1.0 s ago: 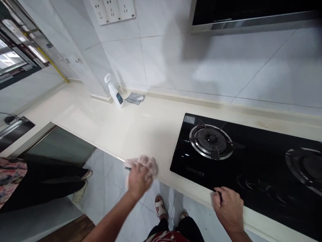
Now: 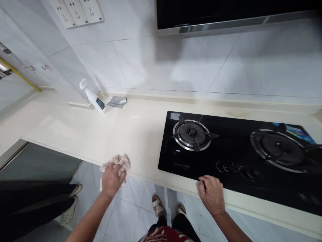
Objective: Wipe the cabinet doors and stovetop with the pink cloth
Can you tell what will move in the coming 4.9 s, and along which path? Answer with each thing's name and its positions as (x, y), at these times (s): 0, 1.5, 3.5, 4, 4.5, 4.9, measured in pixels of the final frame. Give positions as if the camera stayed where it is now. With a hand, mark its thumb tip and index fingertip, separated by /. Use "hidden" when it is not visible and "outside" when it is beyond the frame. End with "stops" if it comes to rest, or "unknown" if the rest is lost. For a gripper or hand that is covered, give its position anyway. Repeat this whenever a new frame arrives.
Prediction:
pink cloth: (117, 167) (180, 160) outside outside (275, 177) (273, 190)
left hand: (123, 171)/(122, 168) (148, 158)/(146, 154) unknown
right hand: (202, 182)/(200, 179) (168, 174)/(169, 162) outside outside (267, 165)/(260, 158) (267, 182)/(263, 176)

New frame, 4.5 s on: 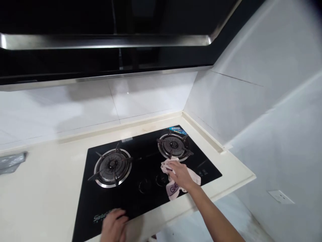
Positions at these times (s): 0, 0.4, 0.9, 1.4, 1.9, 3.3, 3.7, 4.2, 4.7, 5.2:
pink cloth: (177, 177) (178, 192) (131, 232) (120, 207) (91, 228) (86, 214) (54, 240) (67, 194) outside outside
left hand: (129, 225)/(134, 217) (163, 230)/(166, 204) (121, 241)/(128, 219) (115, 240)/(114, 215) outside/(90, 224) (93, 236)/(93, 226) outside/(60, 233) (75, 192)/(75, 186) outside outside
right hand: (171, 171)/(167, 166) (173, 187)/(172, 182) (135, 218)/(132, 213) (130, 208)/(129, 194) (91, 235)/(94, 218) (100, 227)/(103, 211) (89, 234)/(90, 217) (90, 235)/(93, 217) (91, 237)/(94, 219) (93, 235)/(94, 218)

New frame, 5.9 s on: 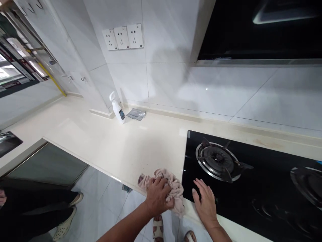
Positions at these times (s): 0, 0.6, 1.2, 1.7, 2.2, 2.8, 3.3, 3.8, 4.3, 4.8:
pink cloth: (164, 187) (148, 177) (216, 201) (190, 198) (201, 200) (260, 220) (247, 191) outside (290, 241) outside
left hand: (174, 198)/(171, 189) (135, 182)/(135, 176) (165, 181)/(169, 177) (162, 177)/(165, 172) (167, 183)/(170, 179) (213, 227)/(215, 211) (214, 224)/(216, 211) outside/(256, 229) outside/(260, 229) outside
right hand: (191, 192)/(191, 181) (137, 190)/(137, 176) (217, 202)/(219, 197) (178, 208)/(181, 195) (186, 205)/(191, 196) (252, 216)/(260, 212) (233, 194)/(239, 186) outside outside/(281, 233) outside

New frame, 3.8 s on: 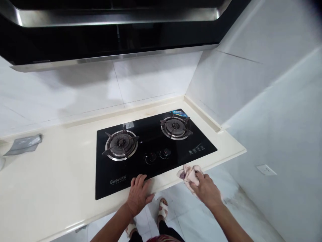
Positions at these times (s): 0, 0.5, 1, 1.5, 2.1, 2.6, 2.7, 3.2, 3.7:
pink cloth: (191, 176) (163, 174) (192, 163) (184, 149) (202, 146) (203, 135) (196, 128) (211, 141) (211, 135)
left hand: (152, 193)/(150, 181) (154, 190)/(151, 180) (164, 187)/(163, 178) (177, 176)/(173, 166) (173, 173)/(172, 165) unknown
right hand: (192, 182)/(195, 175) (161, 182)/(160, 172) (189, 168)/(191, 162) (180, 152)/(180, 145) (198, 147)/(198, 142) (201, 130)/(201, 126) (194, 124)/(193, 119) (210, 140)/(207, 136) (213, 139)/(210, 135)

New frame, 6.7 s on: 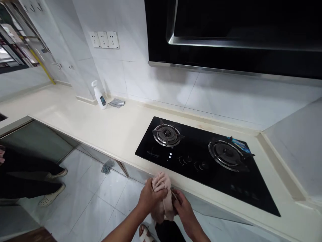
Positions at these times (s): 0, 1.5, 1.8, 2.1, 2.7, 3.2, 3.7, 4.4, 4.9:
pink cloth: (162, 195) (134, 147) (153, 150) (133, 142) (142, 149) (119, 140) (129, 136) (125, 127) (119, 128)
right hand: (172, 197)/(170, 191) (136, 151)/(139, 145) (148, 154)/(152, 148) (132, 148)/(134, 144) (136, 155)/(140, 152) (125, 143)/(127, 139) (138, 152)/(142, 147) stops

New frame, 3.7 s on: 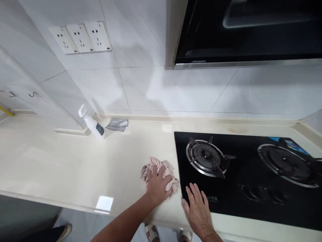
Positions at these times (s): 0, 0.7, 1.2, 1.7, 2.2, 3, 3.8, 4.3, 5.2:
pink cloth: (159, 175) (147, 162) (139, 166) (152, 162) (111, 189) (129, 179) (157, 207) (157, 193) (172, 205)
left hand: (172, 189)/(171, 178) (158, 173)/(157, 164) (150, 174)/(148, 165) (162, 173)/(160, 165) (120, 192)/(118, 180) (142, 186)/(139, 175) (168, 227)/(164, 215) (162, 208)/(161, 195) (186, 231)/(186, 220)
right hand: (184, 200)/(185, 188) (185, 202)/(187, 190) (185, 203)/(188, 190) (185, 202)/(187, 190) (185, 202)/(188, 190) (185, 201)/(188, 190) (187, 200)/(188, 190) (187, 198)/(186, 188) (194, 201)/(192, 190)

